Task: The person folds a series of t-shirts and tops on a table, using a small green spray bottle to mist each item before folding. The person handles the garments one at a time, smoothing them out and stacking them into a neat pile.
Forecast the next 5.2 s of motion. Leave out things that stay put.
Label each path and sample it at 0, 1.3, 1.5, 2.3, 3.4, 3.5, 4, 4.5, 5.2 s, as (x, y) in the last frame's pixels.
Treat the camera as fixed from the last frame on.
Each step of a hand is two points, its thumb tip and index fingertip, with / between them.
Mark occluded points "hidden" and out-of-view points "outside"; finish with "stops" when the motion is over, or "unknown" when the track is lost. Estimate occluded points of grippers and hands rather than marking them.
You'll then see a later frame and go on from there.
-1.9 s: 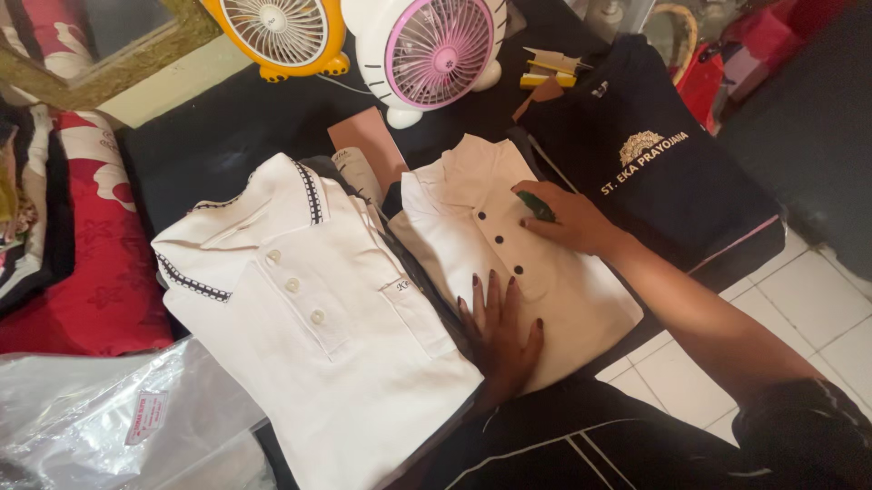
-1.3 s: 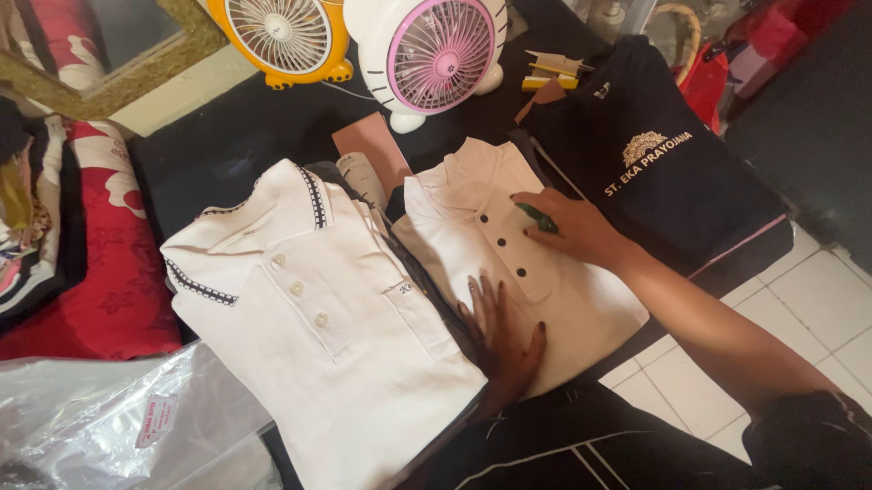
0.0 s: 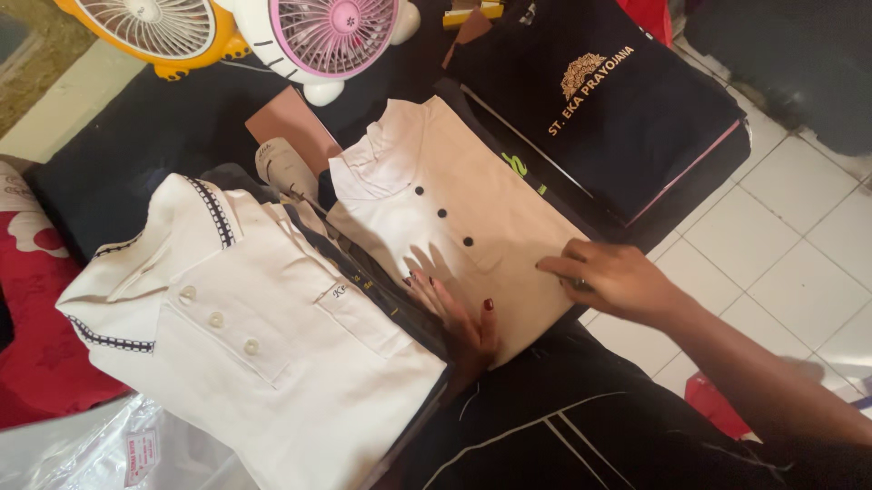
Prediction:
small green spray bottle: (578, 282) (628, 290) (632, 285) (637, 300) (571, 227) (573, 224) (632, 148) (377, 134) (446, 334)
white shirt with black buttons: (456, 231) (456, 231) (456, 231) (456, 231) (458, 246) (462, 245) (538, 254) (201, 300) (275, 368)
left hand: (488, 300)/(435, 277) (520, 352)/(501, 312) (510, 356)/(499, 331) (501, 355)/(498, 353) (466, 330)/(416, 326) (451, 348)/(419, 334) (466, 414)/(395, 340) outside outside
right hand: (562, 284)/(538, 262) (600, 269)/(590, 250) (607, 265)/(596, 245) (608, 279)/(595, 250) (573, 251)/(536, 230) (571, 244)/(535, 225) (588, 169)/(556, 160) (385, 205)/(324, 160) (407, 350)/(370, 319)

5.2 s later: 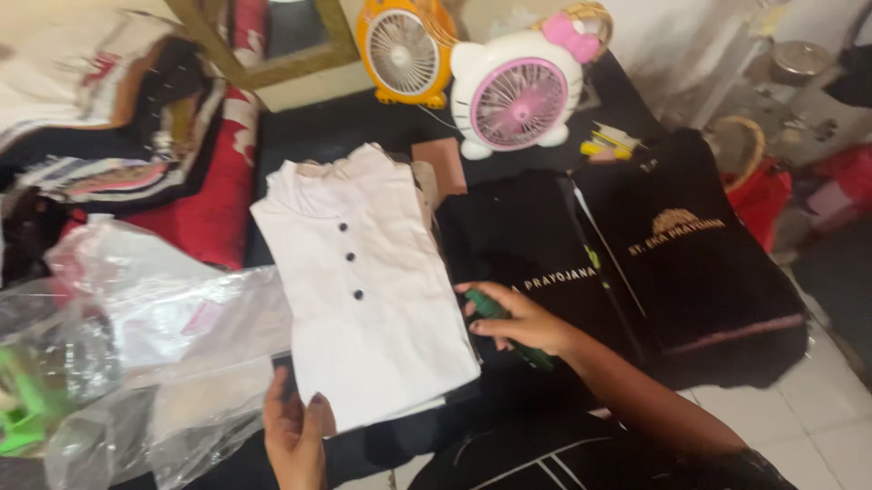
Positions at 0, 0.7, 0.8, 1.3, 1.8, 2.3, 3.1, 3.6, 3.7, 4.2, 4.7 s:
small green spray bottle: (510, 331) (681, 368) (692, 379) (700, 347) (622, 224) (609, 223) (585, 197) (566, 197) (575, 192) (611, 239) (618, 283)
left hand: (319, 398)/(285, 364) (597, 333)/(586, 290) (599, 327)/(584, 282) (602, 300)/(579, 266) (599, 302)/(576, 268) (567, 354)/(559, 322) (558, 355)/(536, 322) (561, 351)/(535, 319) (562, 352)/(535, 320) (560, 348)/(535, 314) (575, 346)/(556, 306)
right hand: (476, 325)/(458, 291) (671, 341)/(678, 300) (684, 347)/(687, 309) (690, 315)/(681, 282) (597, 223)/(585, 186) (587, 225)/(566, 202) (578, 210)/(546, 201) (562, 210)/(532, 202) (576, 213)/(546, 198) (604, 248)/(582, 228) (606, 289)/(589, 265)

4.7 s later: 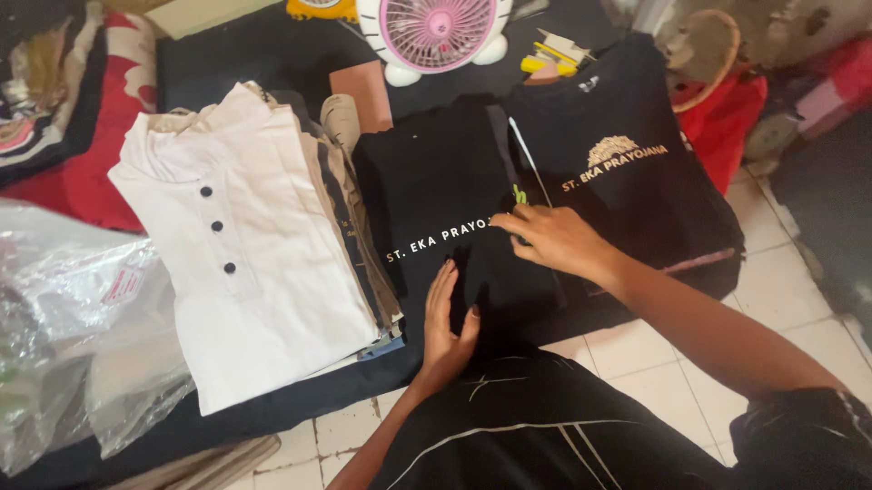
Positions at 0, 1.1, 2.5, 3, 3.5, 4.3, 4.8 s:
small green spray bottle: (525, 235) (514, 272) (522, 385) (527, 378) (584, 346) (766, 347) outside
black t-shirt with white lettering: (450, 218) (450, 218) (450, 218) (450, 218) (448, 228) (542, 335) (683, 94)
left hand: (473, 308)/(453, 268) (456, 332)/(433, 301) (420, 345)/(422, 344) (416, 351)/(420, 349) (417, 360)/(418, 350) (429, 392)/(446, 357) (565, 151)/(572, 160)
right hand: (513, 243)/(495, 218) (499, 275)/(489, 249) (508, 358)/(505, 319) (523, 350)/(522, 314) (574, 315)/(565, 291) (767, 321)/(696, 260) outside/(871, 49)

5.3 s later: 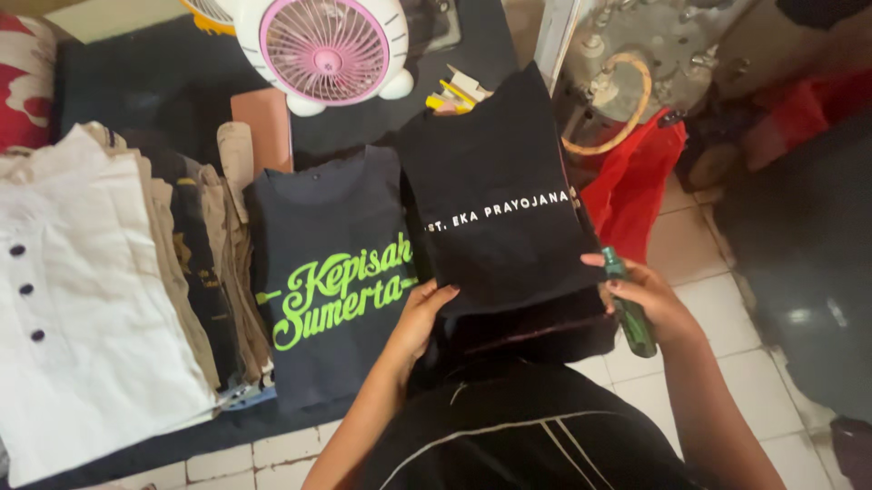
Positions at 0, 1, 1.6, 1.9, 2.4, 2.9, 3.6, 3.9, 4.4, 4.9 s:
small green spray bottle: (628, 306) (646, 324) (582, 211) (553, 176) (509, 192) (551, 271) (557, 280) (573, 298) (606, 303) (606, 366)
left hand: (452, 293)/(461, 287) (454, 322)/(457, 309) (571, 289)/(561, 228) (562, 310)/(561, 260) (573, 344)/(590, 305) (482, 194)/(483, 174) (556, 182)/(554, 143) (558, 183)/(552, 146) (559, 184)/(560, 144) (545, 443)/(561, 410)
right hand: (606, 287)/(585, 260) (625, 318)/(603, 283) (562, 227)/(566, 176) (536, 183)/(534, 151) (501, 200)/(485, 177) (544, 281)/(527, 252) (544, 284)/(555, 248) (557, 291)/(571, 267) (585, 296)/(606, 277) (590, 335)/(624, 298)

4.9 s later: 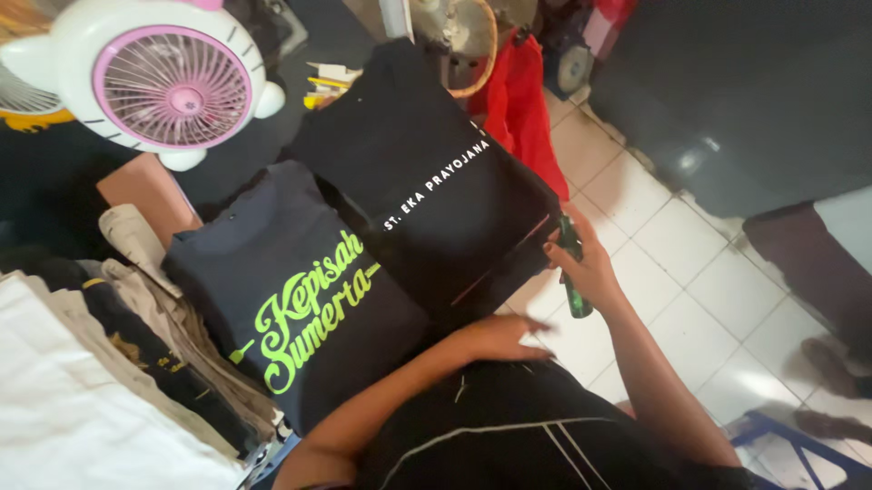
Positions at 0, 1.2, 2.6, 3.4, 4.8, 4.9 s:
small green spray bottle: (574, 267) (361, 299) (377, 338) (471, 409) (549, 247) (539, 161)
navy t-shirt with green lettering: (297, 293) (297, 293) (297, 293) (297, 293) (372, 301) (394, 221)
left hand: (553, 360)/(555, 327) (368, 397)/(357, 373) (356, 406)/(348, 380) (345, 404)/(345, 389) (237, 407)/(248, 360) (189, 308)/(234, 259)
right hand: (550, 247)/(563, 201) (360, 313)/(333, 297) (384, 355)/(363, 325) (450, 378)/(426, 364) (582, 236)/(478, 169) (567, 129)/(467, 75)

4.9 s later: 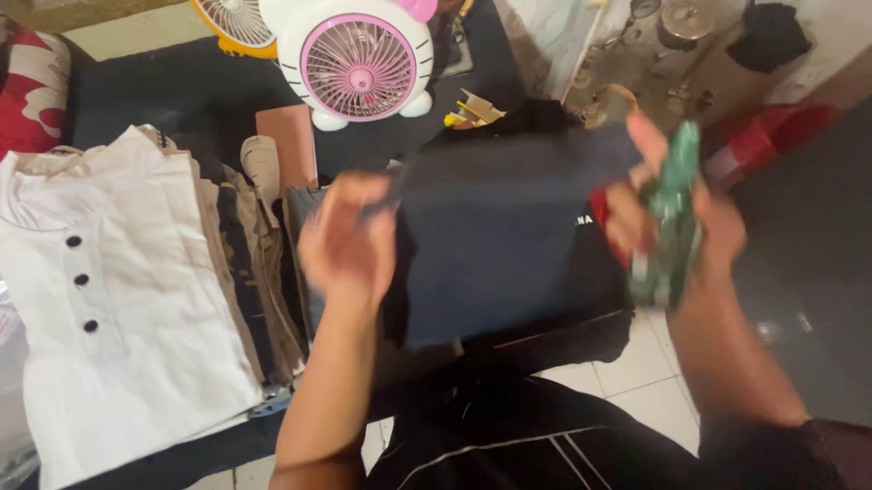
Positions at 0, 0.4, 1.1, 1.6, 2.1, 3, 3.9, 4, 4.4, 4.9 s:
small green spray bottle: (668, 225) (743, 205) (643, 325) (680, 340) (652, 285) (572, 163) (546, 164) (539, 165) (497, 161) (549, 151)
navy t-shirt with green lettering: (504, 225) (567, 149) (508, 218) (526, 219) (520, 213) stops
left hand: (318, 217)/(365, 196) (415, 213)/(455, 206) (472, 313)/(480, 319) (501, 315)/(491, 309) (589, 250)/(576, 201) (542, 227)/(512, 189) (579, 310)/(602, 293) (578, 311)/(602, 292) (577, 314)/(602, 293) (578, 319)/(603, 295)
right hand: (710, 206)/(633, 131) (777, 208)/(716, 138) (631, 302)/(606, 282) (657, 319)/(638, 289) (629, 273)/(625, 226) (556, 177)/(565, 133) (544, 173)/(518, 148) (537, 170)/(512, 149) (512, 170)/(478, 163) (550, 158)/(529, 139)

